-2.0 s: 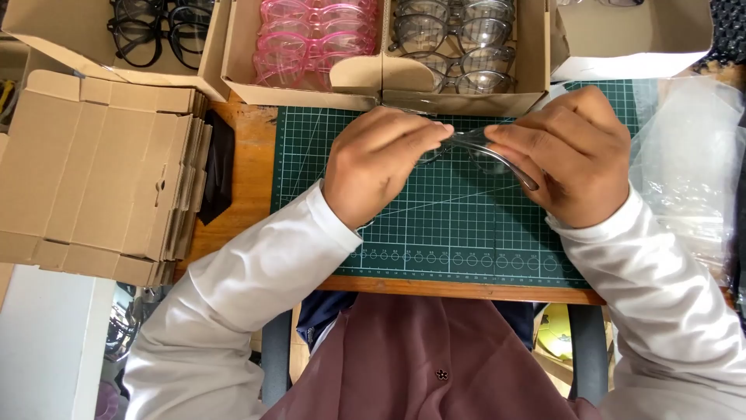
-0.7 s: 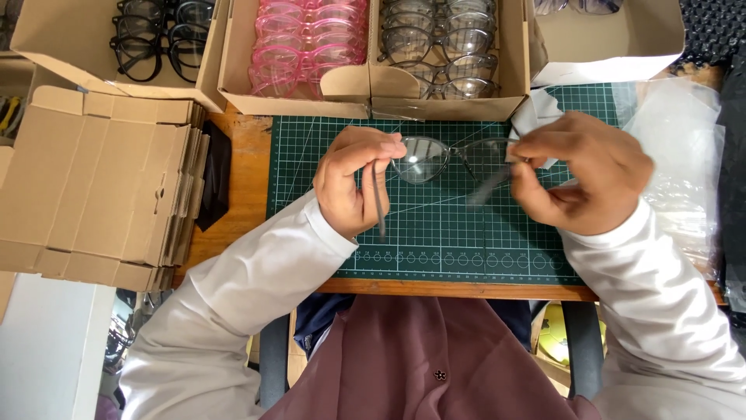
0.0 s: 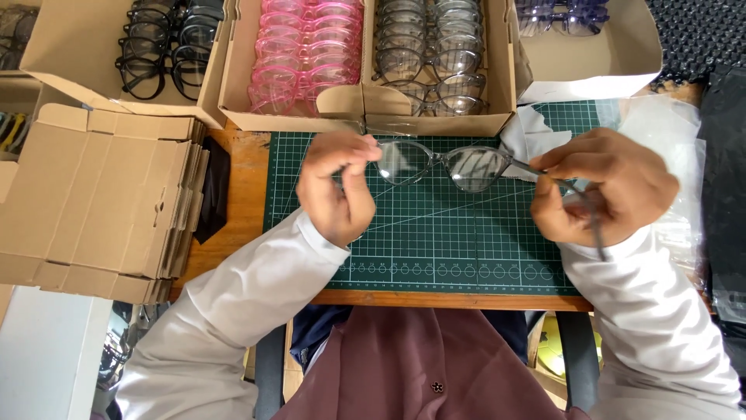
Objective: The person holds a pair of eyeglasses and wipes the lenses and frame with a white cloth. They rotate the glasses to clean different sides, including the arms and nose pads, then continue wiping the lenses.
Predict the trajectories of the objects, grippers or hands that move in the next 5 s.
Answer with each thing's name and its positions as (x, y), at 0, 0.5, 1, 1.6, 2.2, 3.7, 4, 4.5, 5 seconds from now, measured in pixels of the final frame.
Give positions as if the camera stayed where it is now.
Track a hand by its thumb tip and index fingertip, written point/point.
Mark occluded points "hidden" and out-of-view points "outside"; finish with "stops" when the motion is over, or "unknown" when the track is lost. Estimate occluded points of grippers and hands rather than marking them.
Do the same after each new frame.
left hand: (352, 160)/(363, 156) (373, 163)/(384, 162) (362, 168)/(378, 161) (373, 164)/(381, 165) (363, 169)/(375, 164) (345, 169)/(363, 170) (346, 166)/(360, 165) (360, 190)/(361, 198) (379, 198)/(373, 196)
right hand: (537, 173)/(556, 170) (539, 174)/(555, 164) (540, 185)/(558, 201) (550, 207)/(534, 194) (528, 175)/(539, 180) (539, 186)/(555, 179) (535, 178)/(552, 174) (541, 184)/(558, 182) (542, 186)/(567, 191)

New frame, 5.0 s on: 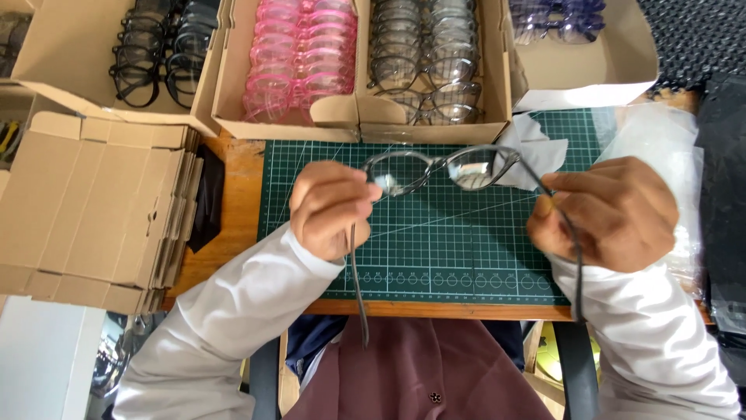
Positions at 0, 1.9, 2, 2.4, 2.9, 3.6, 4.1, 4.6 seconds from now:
gray translucent eyeglasses: (438, 163) (481, 208) (478, 207) (467, 209) (463, 218) (575, 231) (557, 210) (489, 197)
right hand: (537, 197)/(562, 202) (520, 129)/(528, 143) (519, 129)/(527, 141) (510, 139)/(515, 134) (513, 141)/(524, 151) (502, 153)/(499, 166) (471, 174)/(470, 190) (612, 261)/(499, 162)

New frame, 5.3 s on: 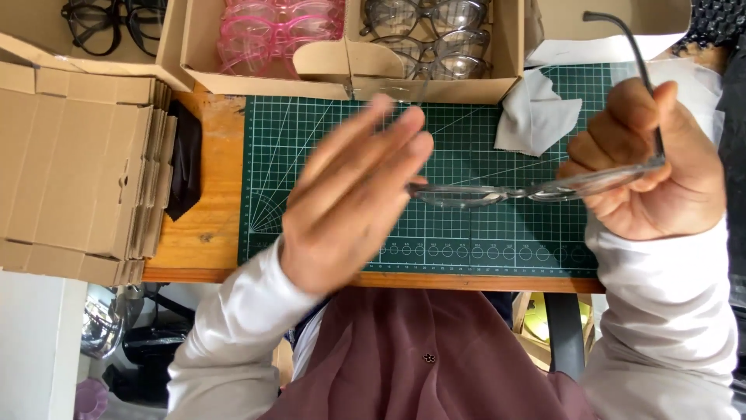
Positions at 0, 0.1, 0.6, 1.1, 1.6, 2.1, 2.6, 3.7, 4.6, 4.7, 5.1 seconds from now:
gray translucent eyeglasses: (515, 194) (534, 194) (517, 158) (520, 147) (523, 121) (464, 162) (486, 77) (445, 135) (458, 104) (467, 102) (463, 92)
left hand: (405, 171)/(414, 152) (416, 258)/(439, 257) unknown
right hand: (658, 90)/(647, 137) (661, 87)/(644, 129) (669, 75)/(646, 112) (673, 72)/(643, 103) (664, 68)/(648, 93) (589, 97)/(564, 124) (602, 123)/(597, 138) (481, 210)/(472, 206) (592, 194)/(597, 172) (601, 179)/(607, 167) (595, 171)/(593, 159)

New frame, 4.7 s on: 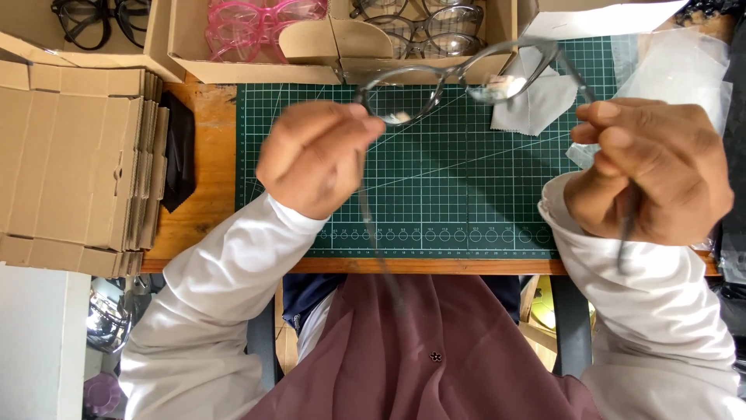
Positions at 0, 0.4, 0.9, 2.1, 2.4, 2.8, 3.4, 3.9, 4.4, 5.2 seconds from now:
gray translucent eyeglasses: (455, 72) (448, 62) (452, 57) (496, 162) (491, 146) (490, 143) (449, 162) (456, 94) (425, 82) (425, 111)
left hand: (373, 122)/(373, 122) (350, 103)/(360, 93) (354, 101)/(362, 87) (370, 108)/(394, 68) (371, 108)/(392, 56) (374, 105)/(394, 54) (368, 95)/(353, 70) (429, 215)/(445, 204) (452, 207)/(454, 205) (370, 106)/(355, 91)
right hand: (597, 151)/(602, 136) (589, 141)/(588, 128) (601, 119)/(607, 113) (557, 66)/(543, 60) (564, 61)/(548, 51) (574, 59)/(551, 40) (554, 85)/(588, 7) (582, 191)/(576, 108) (469, 228)/(467, 199) (621, 177)/(573, 176)

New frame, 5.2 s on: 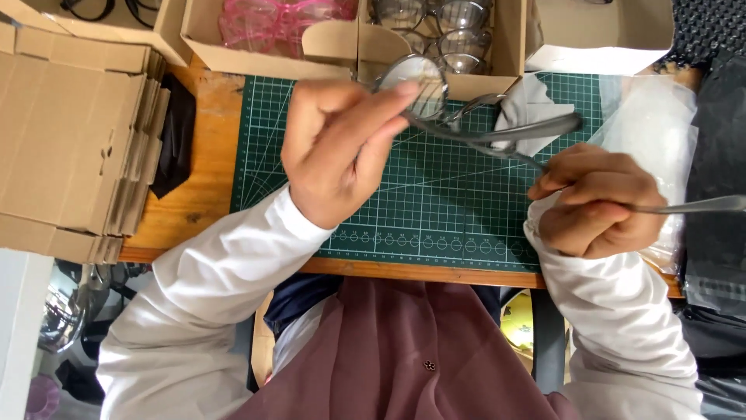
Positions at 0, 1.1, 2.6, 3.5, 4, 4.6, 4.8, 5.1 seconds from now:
gray translucent eyeglasses: (452, 119) (502, 173) (430, 195) (451, 219) (443, 210) (505, 119) (513, 108) (525, 105)
white cleaning cloth: (530, 114) (530, 114) (517, 115) (488, 165) (456, 173) (518, 87) (534, 74) (543, 92)
left hand: (399, 108)/(396, 90) (406, 108)/(434, 83) (409, 112)/(420, 101) (432, 145)/(441, 139) (457, 170)/(462, 156) (454, 146)/(474, 104) (483, 197)/(499, 143) (470, 167)/(480, 164)
right hand: (626, 197)/(578, 194) (599, 83)/(593, 80) (515, 113)/(534, 118) (538, 145)/(520, 162) (455, 174)/(487, 124) (535, 60)/(573, 24) (538, 70)/(593, 25) (580, 58)/(618, 24)

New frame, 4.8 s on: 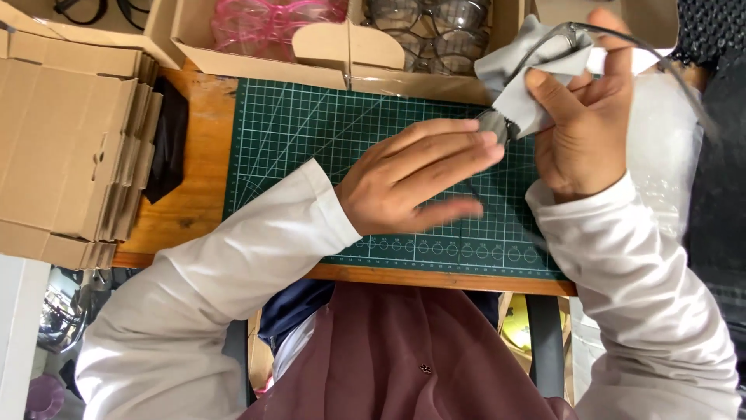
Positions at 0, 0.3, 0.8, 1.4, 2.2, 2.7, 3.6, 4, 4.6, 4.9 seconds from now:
gray translucent eyeglasses: (508, 111) (519, 110) (512, 125) (484, 120) (503, 128) (498, 123) (484, 137) (479, 141) (492, 137) (482, 152)
white cleaning cloth: (530, 76) (538, 95) (531, 111) (503, 126) (526, 131) (511, 118) (502, 128) (502, 130) (512, 109) (495, 142)
left hand: (474, 206)/(490, 150) (461, 174)/(471, 172) (468, 194)/(479, 195) (428, 163)/(449, 164) (438, 166)/(454, 167) (449, 168)/(455, 168) (458, 185)/(462, 191) (454, 185)/(459, 191) (459, 195)/(469, 202) (461, 207)/(478, 222)
right hand: (534, 72)/(590, 25) (576, 60)/(616, 24) (558, 74)/(641, 1) (509, 102)/(603, 18) (546, 92)/(601, 27) (521, 104)/(596, 20) (510, 107)/(558, 24) (501, 119)/(555, 21) (525, 100)/(562, 29) (504, 129)/(519, 45)

